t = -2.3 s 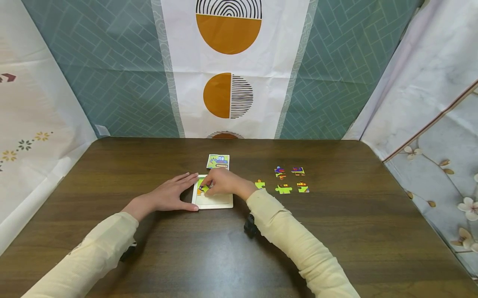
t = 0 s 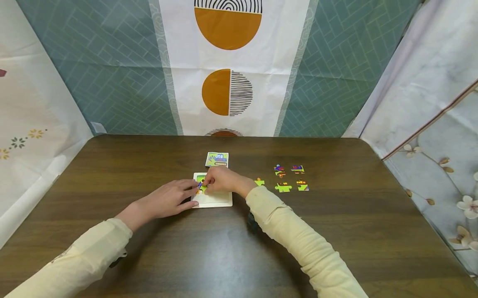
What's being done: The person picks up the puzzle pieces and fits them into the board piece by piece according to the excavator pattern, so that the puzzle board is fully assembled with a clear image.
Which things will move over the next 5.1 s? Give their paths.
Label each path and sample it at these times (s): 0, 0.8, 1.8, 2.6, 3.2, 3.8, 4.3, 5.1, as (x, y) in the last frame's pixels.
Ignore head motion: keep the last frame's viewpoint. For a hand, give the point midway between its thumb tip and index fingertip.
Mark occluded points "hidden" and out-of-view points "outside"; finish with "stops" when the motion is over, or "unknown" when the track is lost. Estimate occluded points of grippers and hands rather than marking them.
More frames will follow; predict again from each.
right hand: (202, 190) (203, 189) (205, 185) (231, 172) (257, 165) (277, 168) stops

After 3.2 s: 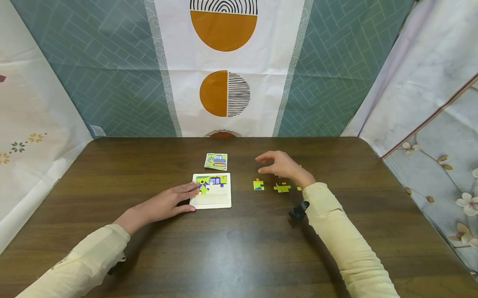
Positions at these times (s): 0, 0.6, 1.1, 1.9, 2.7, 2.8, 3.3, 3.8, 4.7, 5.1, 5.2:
purple and green center puzzle piece: (278, 170) (278, 170) (278, 170) (275, 171) (259, 172) (257, 172) (242, 175) (229, 180) (213, 188) stops
right hand: (256, 166) (276, 168) (277, 170) (275, 171) (259, 172) (257, 172) (242, 175) (229, 180) (211, 188) stops

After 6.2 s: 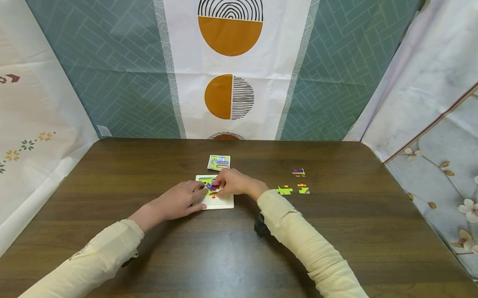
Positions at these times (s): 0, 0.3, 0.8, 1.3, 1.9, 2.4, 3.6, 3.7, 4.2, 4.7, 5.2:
right hand: (213, 191) (213, 191) (213, 190) (213, 189) (214, 187) (226, 174) (271, 160) (274, 160) (293, 167) (300, 172) (299, 172)

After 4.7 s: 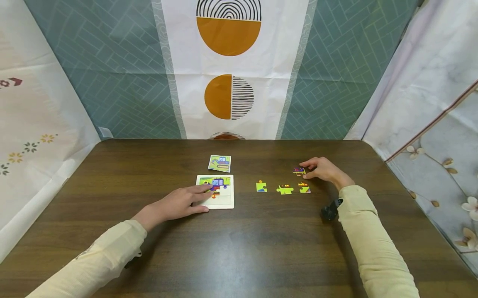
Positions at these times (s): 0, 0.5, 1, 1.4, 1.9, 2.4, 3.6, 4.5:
purple striped edge puzzle piece: (300, 171) (299, 170) (298, 169) (294, 168) (284, 168) (272, 170) (240, 179) (225, 188)
right hand: (300, 171) (300, 172) (299, 171) (295, 169) (286, 169) (274, 171) (240, 181) (224, 191)

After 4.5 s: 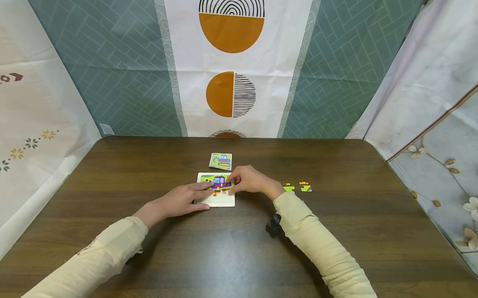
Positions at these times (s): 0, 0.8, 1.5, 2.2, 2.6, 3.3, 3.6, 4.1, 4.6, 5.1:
left hand: (209, 200) (209, 201) (209, 198) (219, 198) (219, 198) (219, 198) (219, 198) (219, 198) (220, 196) (199, 190)

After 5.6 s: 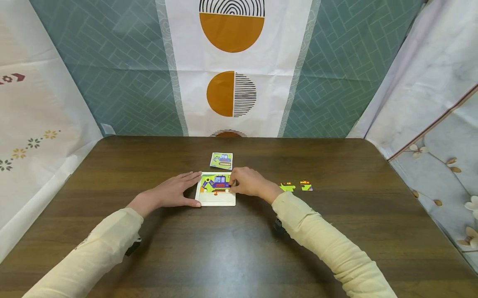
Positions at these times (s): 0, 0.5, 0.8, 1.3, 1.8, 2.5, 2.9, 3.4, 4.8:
green and blue corner puzzle piece: hidden hidden (263, 186) (263, 186) (263, 184) (261, 184) (251, 182) (232, 184) (205, 195)
right hand: (227, 190) (229, 184) (238, 179) (257, 181) (261, 185) (259, 185) (248, 183) (230, 185) (207, 198)

